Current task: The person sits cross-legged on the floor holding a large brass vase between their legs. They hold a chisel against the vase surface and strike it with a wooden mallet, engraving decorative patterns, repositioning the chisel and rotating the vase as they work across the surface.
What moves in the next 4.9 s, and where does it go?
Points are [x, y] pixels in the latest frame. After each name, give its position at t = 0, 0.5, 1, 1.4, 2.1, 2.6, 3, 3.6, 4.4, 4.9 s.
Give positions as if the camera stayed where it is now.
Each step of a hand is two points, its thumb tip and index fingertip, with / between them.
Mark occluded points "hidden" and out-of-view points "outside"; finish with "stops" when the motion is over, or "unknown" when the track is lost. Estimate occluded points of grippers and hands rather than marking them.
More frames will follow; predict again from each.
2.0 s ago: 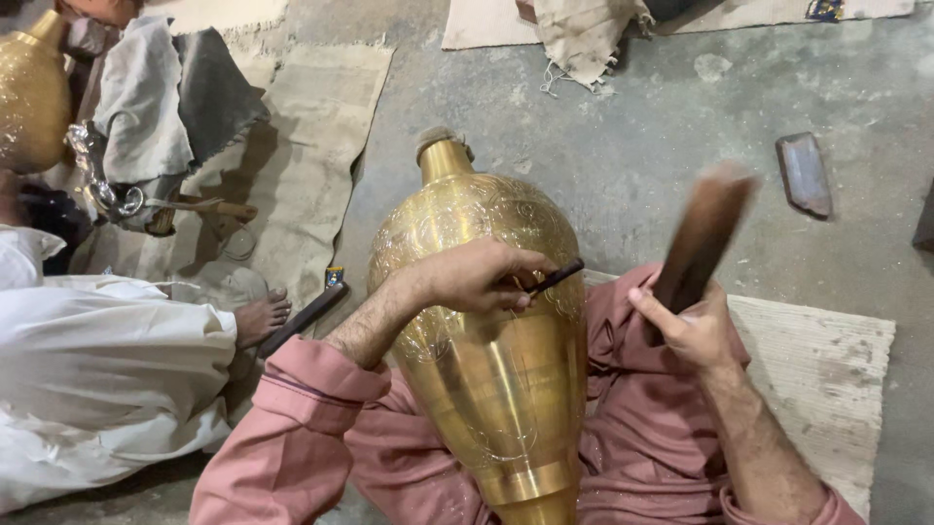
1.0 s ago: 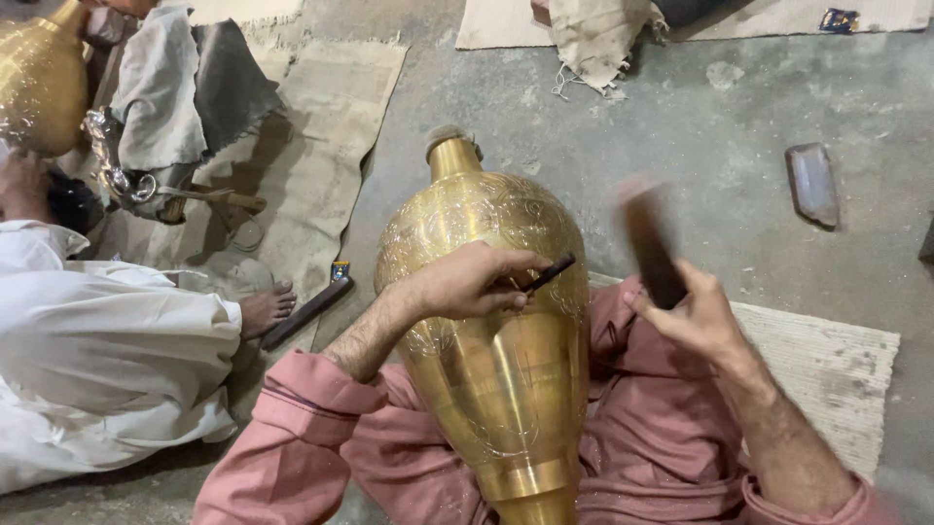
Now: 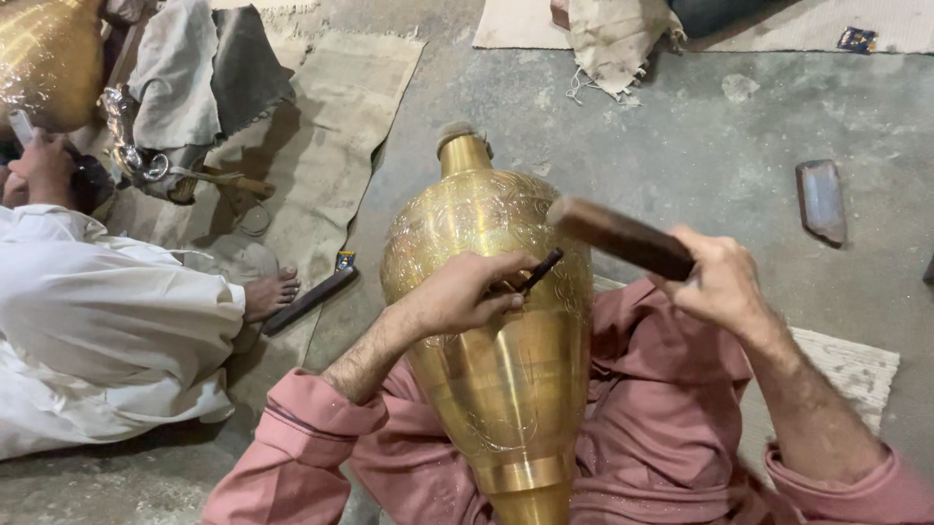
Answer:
dark wooden mallet bar: [636, 245] [671, 209] [641, 227] [617, 231] [603, 228] [614, 210] [639, 245] [739, 287] [644, 294] [646, 279]
small dark metal chisel: [540, 271] [534, 271] [542, 272] [542, 273] [526, 277] [518, 277] [554, 302] [566, 317] [553, 310] [550, 308]
left hand: [519, 303]/[539, 264] [518, 303]/[532, 266] [525, 304]/[542, 263] [524, 306]/[538, 266] [518, 311]/[526, 270] [512, 311]/[517, 268] [522, 326]/[555, 293] [531, 339]/[567, 312] [524, 333]/[555, 299] [522, 333]/[549, 302]
right hand: [644, 269]/[651, 253] [645, 256]/[656, 232] [633, 270]/[649, 252] [634, 258]/[641, 242] [626, 251]/[630, 236] [632, 247]/[635, 225] [648, 284]/[654, 267] [660, 306]/[670, 298] [654, 299]/[659, 286] [652, 289]/[661, 274]

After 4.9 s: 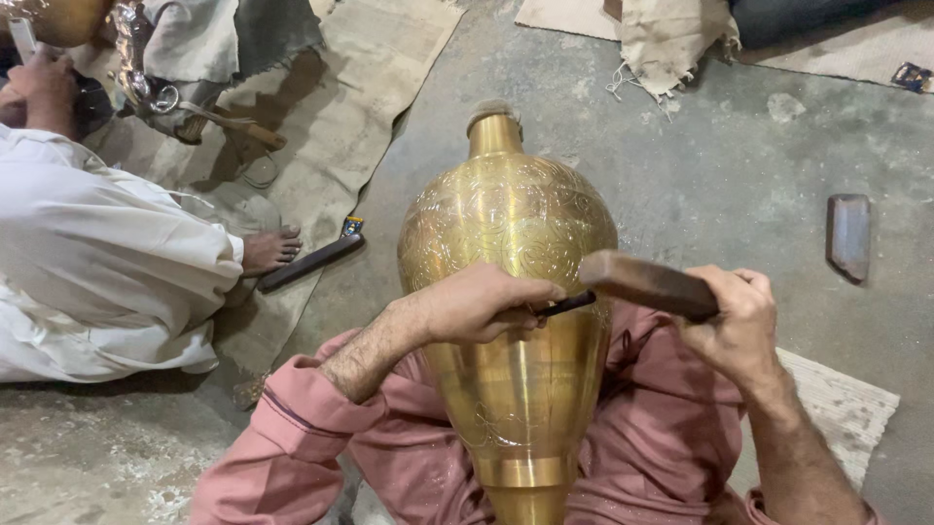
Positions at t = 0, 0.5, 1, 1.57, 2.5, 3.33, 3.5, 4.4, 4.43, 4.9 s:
dark wooden mallet bar: [660, 289] [687, 259] [681, 199] [618, 232] [649, 175] [600, 238] [608, 238] [771, 288] [755, 286] [766, 304]
small dark metal chisel: [565, 305] [551, 295] [530, 284] [516, 287] [514, 289] [518, 294] [527, 299] [571, 327] stops
left hand: [532, 326]/[565, 299] [525, 325]/[552, 290] [518, 318]/[529, 272] [514, 320]/[511, 277] [513, 323]/[509, 276] [516, 325]/[512, 283] [519, 330]/[527, 290] [532, 346]/[572, 321] stops
right hand: [664, 299]/[676, 285] [674, 284]/[687, 273] [664, 251]/[670, 220] [650, 240]/[656, 218] [639, 258]/[651, 232] [636, 242]/[639, 226] [639, 261]/[650, 240] [673, 325]/[685, 307] [668, 327]/[684, 304] [671, 320]/[684, 307]

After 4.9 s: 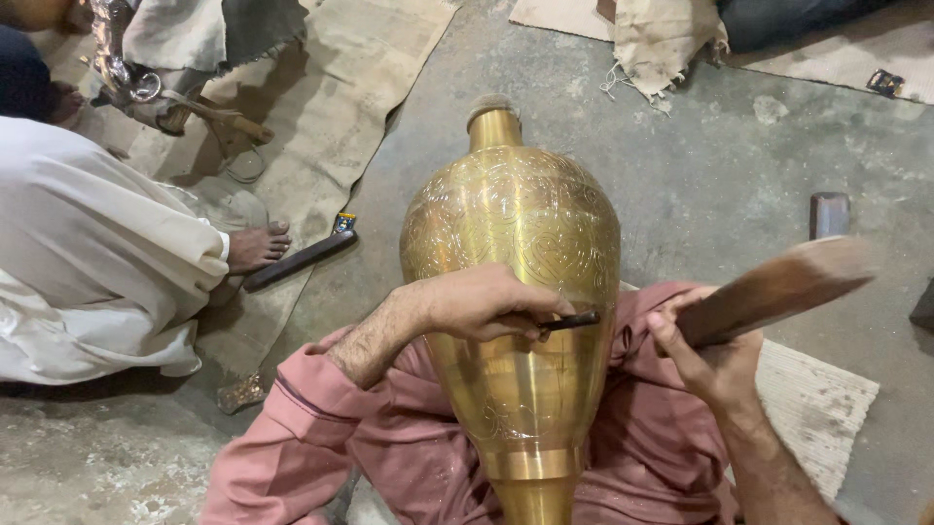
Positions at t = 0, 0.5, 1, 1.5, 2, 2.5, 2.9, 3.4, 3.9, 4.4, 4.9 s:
dark wooden mallet bar: [759, 298] [743, 283] [626, 281] [625, 260] [739, 189] [695, 179] [625, 230] [613, 197] [601, 155] [567, 199] [627, 248]
small dark metal chisel: [571, 321] [558, 320] [541, 308] [532, 303] [535, 301] [522, 295] [516, 296] [506, 297] [497, 303] [490, 310] [524, 322]
left hand: [531, 340]/[571, 314] [523, 333]/[568, 310] [514, 328]/[543, 304] [507, 333]/[534, 291] [516, 330]/[539, 289] [509, 329]/[522, 284] [508, 330]/[512, 284] [506, 333]/[498, 287] [505, 337]/[493, 297] [503, 339]/[489, 299] [514, 347]/[523, 307]
right hand: [667, 314]/[680, 301] [660, 311]/[671, 293] [654, 293]/[656, 275] [653, 274]/[657, 259] [665, 252]/[675, 225] [640, 253]/[646, 237] [641, 254]/[640, 228] [628, 227]/[628, 202] [602, 218]/[613, 195] [603, 232]/[585, 199] [659, 261]/[636, 236]

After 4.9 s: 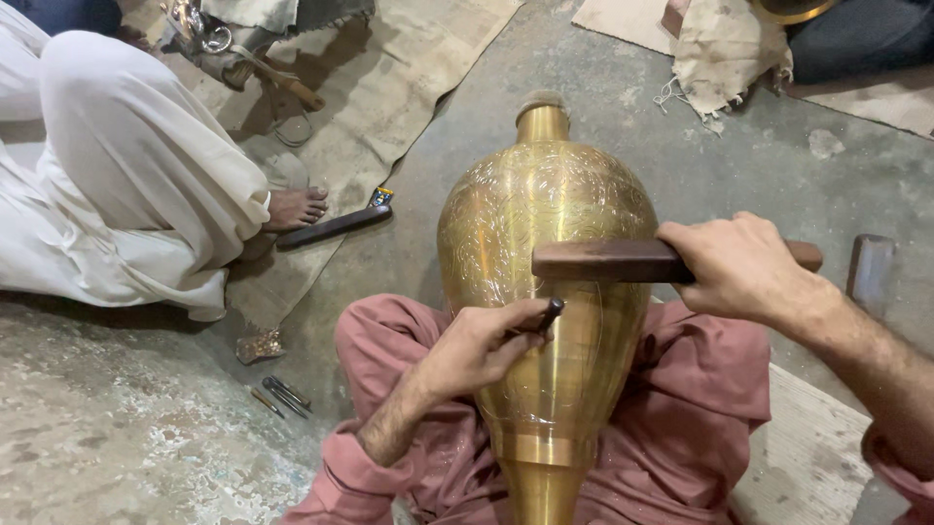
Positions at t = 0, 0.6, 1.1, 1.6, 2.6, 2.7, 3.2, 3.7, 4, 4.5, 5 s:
dark wooden mallet bar: [660, 261] [710, 324] [741, 298] [769, 265] [662, 275] [672, 262] [670, 217] [619, 197] [630, 253] [629, 238] [569, 224]
small dark metal chisel: [547, 316] [581, 331] [570, 324] [563, 322] [544, 319] [539, 319] [528, 319] [515, 320] [515, 324] [508, 334] [504, 334]
left hand: [533, 340]/[549, 302] [537, 345]/[583, 325] [544, 348]/[571, 316] [537, 347]/[565, 309] [523, 346]/[539, 307] [513, 346]/[537, 304] [525, 348]/[526, 307] [520, 349]/[516, 311] [521, 354]/[512, 321] [525, 361]/[518, 334] [524, 363]/[510, 321]
right hand: [690, 278]/[671, 250] [705, 334]/[721, 303] [701, 312]/[716, 283] [690, 300]/[703, 284] [680, 298]/[679, 262] [686, 281]/[694, 260] [661, 265]/[668, 237] [627, 262]/[642, 230] [656, 253]/[640, 237] [651, 242]/[643, 228] [602, 256]/[596, 208]

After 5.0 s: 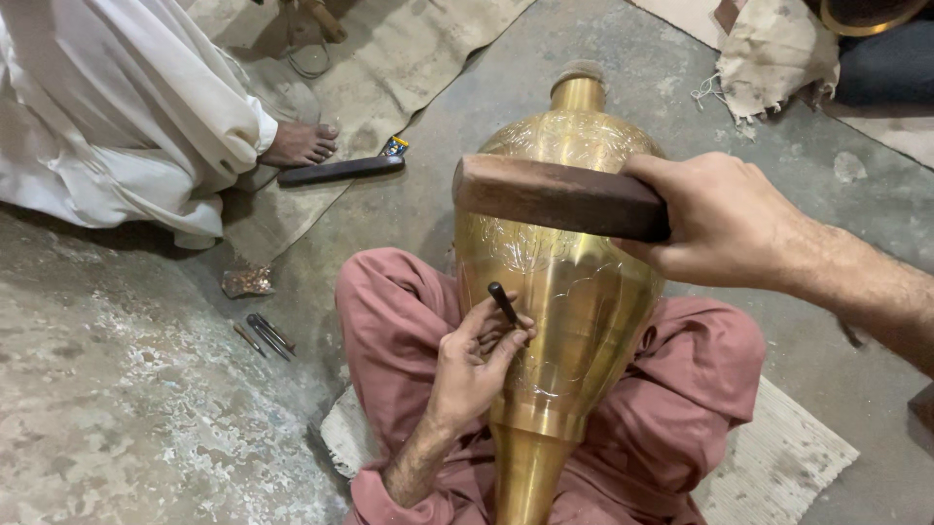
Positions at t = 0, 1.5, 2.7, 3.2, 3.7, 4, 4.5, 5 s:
dark wooden mallet bar: [595, 204] [597, 230] [515, 251] [480, 275] [440, 317] [494, 284] [483, 297] [466, 315]
small dark metal chisel: [505, 306] [506, 322] [483, 351] [477, 361] [468, 368] [473, 378] [477, 378] [479, 370]
left hand: [521, 337]/[513, 295] [521, 346]/[513, 320] [512, 358]/[495, 346] [510, 363]/[490, 351] [507, 367]/[480, 360] [508, 378]/[483, 366] [515, 376]/[485, 366] [515, 370]/[492, 360]
right hand: [623, 243]/[627, 193] [609, 234]/[591, 213] [514, 259]/[530, 244] [476, 293]/[489, 272] [452, 321]/[453, 295] [507, 310]/[521, 294] [471, 314]/[495, 283] [486, 303]/[497, 285]

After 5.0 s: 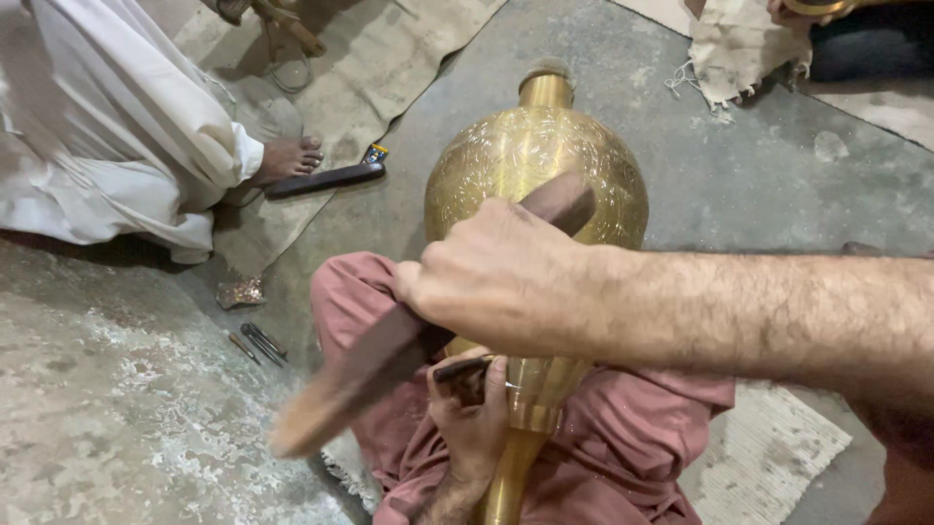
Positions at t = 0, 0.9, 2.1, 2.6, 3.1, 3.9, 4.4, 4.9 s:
dark wooden mallet bar: [430, 314] [475, 290] [500, 274] [476, 284] [517, 274] [545, 264] [579, 258] [637, 266]
small dark metal chisel: [463, 369] [469, 357] [486, 350] [485, 343] [485, 349] [499, 338] [511, 336] [526, 331]
left hand: [499, 367]/[476, 359] [501, 362]/[482, 346] [505, 358]/[493, 343] [509, 355]/[498, 336] [510, 357]/[498, 338] [512, 355]/[506, 327] [510, 357]/[513, 331] [517, 356]/[528, 328]
right hand: [450, 301]/[459, 283] [487, 289]/[490, 269] [487, 298]/[496, 262] [534, 270]/[512, 243] [574, 278]/[550, 242] [561, 267]/[570, 243] [605, 276]/[603, 252] [667, 297]/[649, 258]

